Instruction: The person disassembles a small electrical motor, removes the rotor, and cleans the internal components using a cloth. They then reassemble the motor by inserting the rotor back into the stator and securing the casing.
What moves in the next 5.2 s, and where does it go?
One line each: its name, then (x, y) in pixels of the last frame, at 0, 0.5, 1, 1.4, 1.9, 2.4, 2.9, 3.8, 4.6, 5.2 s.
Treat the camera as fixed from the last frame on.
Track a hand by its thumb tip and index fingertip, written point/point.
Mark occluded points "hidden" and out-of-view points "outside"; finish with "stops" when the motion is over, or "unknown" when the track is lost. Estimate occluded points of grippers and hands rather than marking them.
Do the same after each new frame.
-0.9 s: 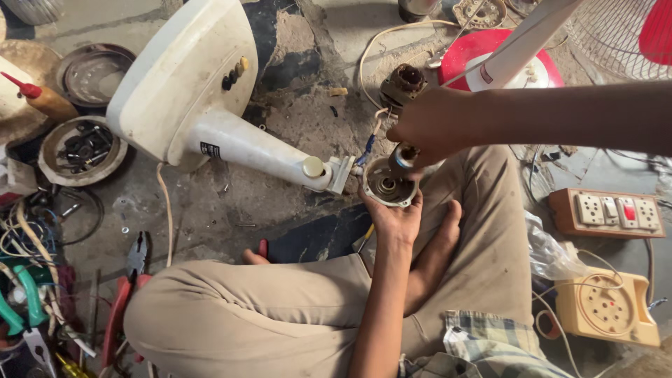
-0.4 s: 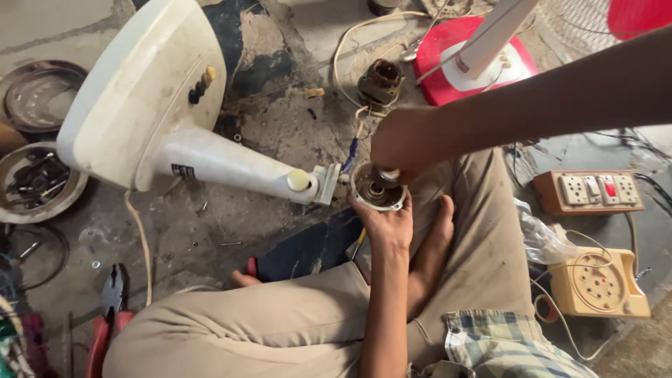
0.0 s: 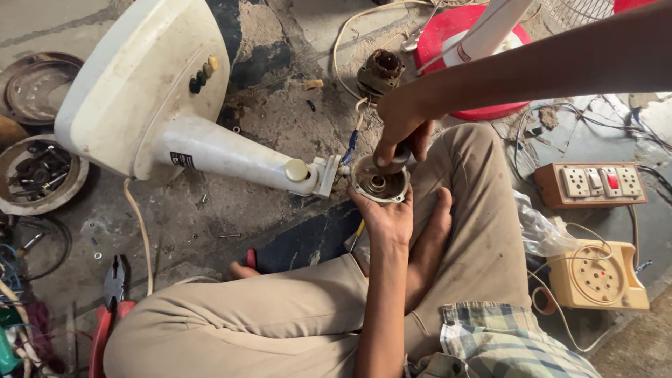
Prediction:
metal motor rotor with shaft: (394, 160) (389, 165) (391, 177) (391, 162) (394, 166) (395, 166) (393, 165) (394, 166) (393, 167) (384, 172)
left hand: (347, 181)/(371, 163) (347, 182)/(373, 162) (356, 177)/(382, 158) (355, 173)/(387, 154) (354, 177)/(386, 159) (355, 176)/(387, 159) (355, 174)/(385, 155) (357, 177)/(390, 156) (356, 179)/(385, 158) (348, 174)/(383, 157)
right hand: (380, 165)/(408, 157) (395, 182)/(418, 165) (427, 188)/(404, 165) (415, 144)/(407, 123) (412, 145)/(410, 132) (411, 144)/(412, 131) (410, 142)/(411, 129) (378, 185)/(408, 153) (390, 187)/(402, 152) (412, 224)/(417, 189)

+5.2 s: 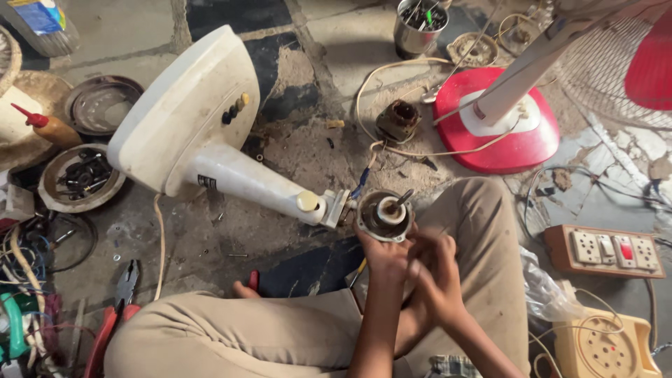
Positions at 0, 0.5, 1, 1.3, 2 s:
right hand: (410, 265)/(419, 231) (438, 283)/(435, 248) (402, 306)/(397, 273) (417, 202)/(411, 183) (399, 203)/(412, 171)

